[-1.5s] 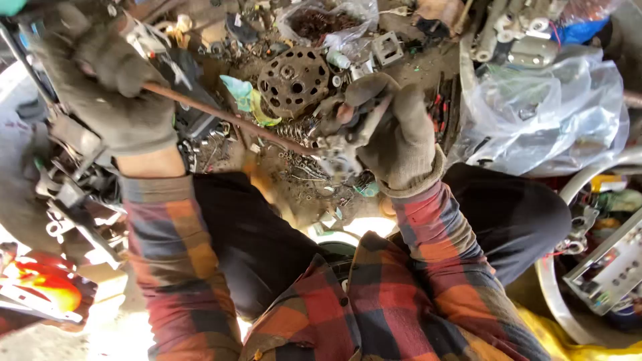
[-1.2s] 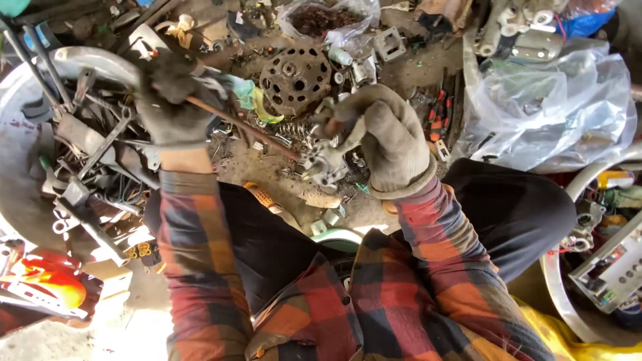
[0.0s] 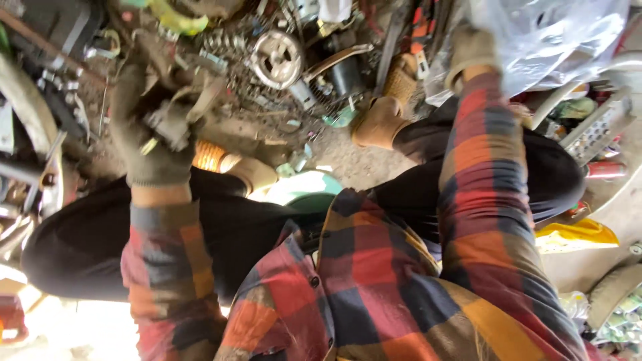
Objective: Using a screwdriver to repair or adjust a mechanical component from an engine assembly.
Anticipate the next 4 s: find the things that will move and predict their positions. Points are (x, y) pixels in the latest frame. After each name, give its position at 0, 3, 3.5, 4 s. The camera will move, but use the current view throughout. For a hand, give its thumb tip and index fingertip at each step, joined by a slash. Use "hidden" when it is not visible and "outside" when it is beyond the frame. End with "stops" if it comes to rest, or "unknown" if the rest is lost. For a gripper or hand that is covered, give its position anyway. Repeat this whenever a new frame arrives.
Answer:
metal valve assembly with rusty pipes: (171, 120) (208, 119) (184, 129) (191, 123)
orange and black handled screwdriver: hidden (435, 54) (363, 107) (345, 127)
left hand: (132, 83)/(151, 65) (166, 68)/(184, 66) (143, 74)/(160, 83) (146, 73)/(166, 67)
right hand: (449, 49)/(451, 44) (549, 14)/(524, 10) (416, 122)/(399, 87) (396, 150)/(374, 131)

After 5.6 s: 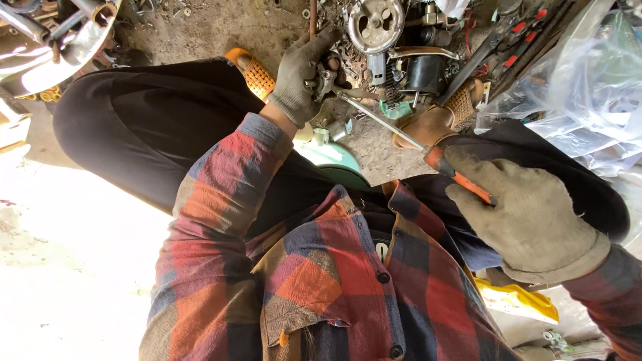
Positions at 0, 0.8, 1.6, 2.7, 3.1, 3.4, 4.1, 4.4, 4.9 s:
metal valve assembly with rusty pipes: (327, 80) (336, 75) (334, 67) (562, 41) outside (414, 36) outside outside outside
orange and black handled screwdriver: (432, 155) (451, 149) (461, 138) outside outside outside (375, 103) (376, 101) (373, 94)
left hand: (330, 35)/(336, 35) (338, 26)/(348, 25) (319, 17)/(343, 21) (486, 75)/(520, 32) (421, 185)/(441, 147) (427, 57)/(429, 27) outside outside outside
right hand: (458, 200)/(452, 171) (491, 182)/(482, 143) (492, 170)/(478, 148) (619, 109)/outside outside (459, 13)/outside (393, 149)/(379, 136) (396, 148)/(377, 132) (393, 142)/(381, 124)

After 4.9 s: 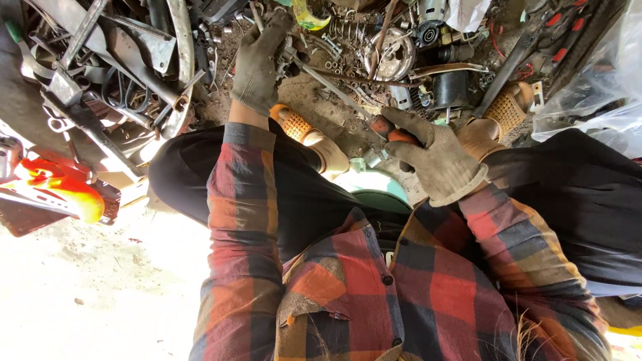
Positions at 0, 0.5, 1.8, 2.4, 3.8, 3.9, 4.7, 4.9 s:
metal valve assembly with rusty pipes: (285, 55) (286, 52) (283, 51) (278, 49) (282, 48) (281, 51) (274, 45) (274, 46)
orange and black handled screwdriver: (376, 122) (377, 122) (373, 120) (365, 115) (368, 109) (371, 108) (375, 94) (374, 94)
left hand: (277, 23)/(287, 15) (277, 18)/(290, 12) (274, 18)/(287, 14) (270, 21)/(283, 15) (273, 19)/(286, 17) (273, 20)/(287, 15) (270, 25)/(280, 11) (264, 17)/(276, 9)
right hand: (404, 161)/(388, 147) (390, 148)/(383, 111) (384, 147)/(377, 111) (369, 135)/(369, 112) (382, 131)/(383, 126) (375, 134)/(382, 99) (429, 109)/(416, 97) (416, 125)/(411, 106)

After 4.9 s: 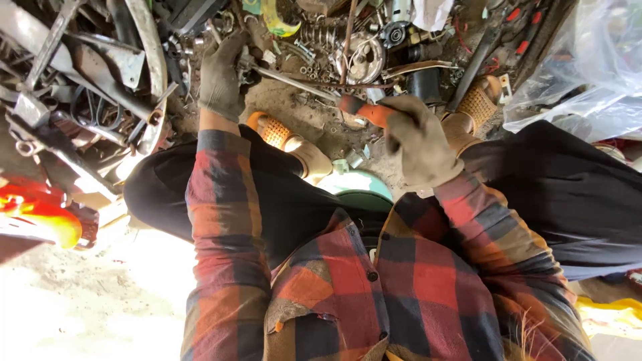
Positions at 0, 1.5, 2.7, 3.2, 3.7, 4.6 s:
orange and black handled screwdriver: (346, 103) (344, 117) (356, 101) (349, 107) (350, 112) (347, 112)
left hand: (233, 37)/(245, 29) (244, 35)/(253, 27) (248, 31)/(259, 23) (247, 32)/(260, 33) (245, 34)/(257, 34) (244, 30)/(257, 29)
right hand: (388, 130)/(383, 112) (359, 139)/(361, 133) (358, 125)/(366, 89) (374, 117)/(368, 133) (386, 130)/(379, 126) (393, 98)/(375, 106)

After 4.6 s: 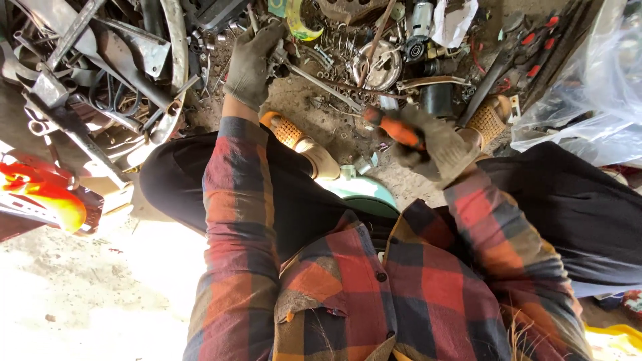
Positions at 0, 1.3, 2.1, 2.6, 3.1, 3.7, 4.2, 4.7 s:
metal valve assembly with rusty pipes: (278, 57) (277, 55) (278, 57) (278, 55) (276, 55) (278, 58) (281, 56) (308, 60)
orange and black handled screwdriver: (369, 114) (364, 121) (372, 107) (373, 101) (369, 104) (382, 87) (388, 104) (350, 70)
left hand: (273, 26)/(285, 26) (272, 26)/(283, 27) (272, 26)/(283, 25) (272, 27)/(282, 26) (272, 24)/(282, 23) (273, 25)/(284, 24) (276, 26)/(287, 24) (302, 31)/(310, 24)
right hand: (418, 104)/(397, 111) (376, 146)/(382, 141) (396, 124)/(404, 103) (404, 136)/(410, 113) (410, 126)/(409, 112) (451, 93)/(424, 90) (432, 109)/(433, 90) (335, 75)/(342, 60)

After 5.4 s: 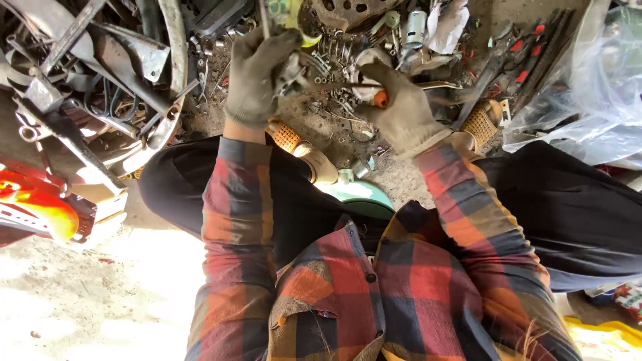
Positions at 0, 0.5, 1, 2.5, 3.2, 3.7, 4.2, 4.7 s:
metal valve assembly with rusty pipes: (290, 72) (305, 86) (270, 63) (268, 70) (266, 65) (287, 89) (284, 105) (288, 93)
orange and black handled screwdriver: (371, 95) (414, 68) (446, 99) (402, 74) (371, 115) (355, 135) (346, 149) (361, 134)
left hand: (292, 39)/(299, 45) (303, 54)/(313, 54) (235, 29)/(257, 45) (238, 44)/(254, 29) (255, 41)/(260, 39) (289, 65)/(292, 68) (284, 92)/(285, 94) (291, 71)/(297, 75)
right hand: (359, 103)/(370, 68) (395, 56)/(407, 38) (573, 74)/(526, 62) (492, 63)/(468, 56) (412, 132)/(387, 119) (383, 137)/(368, 152) (364, 162)/(357, 155) (387, 140)/(378, 125)

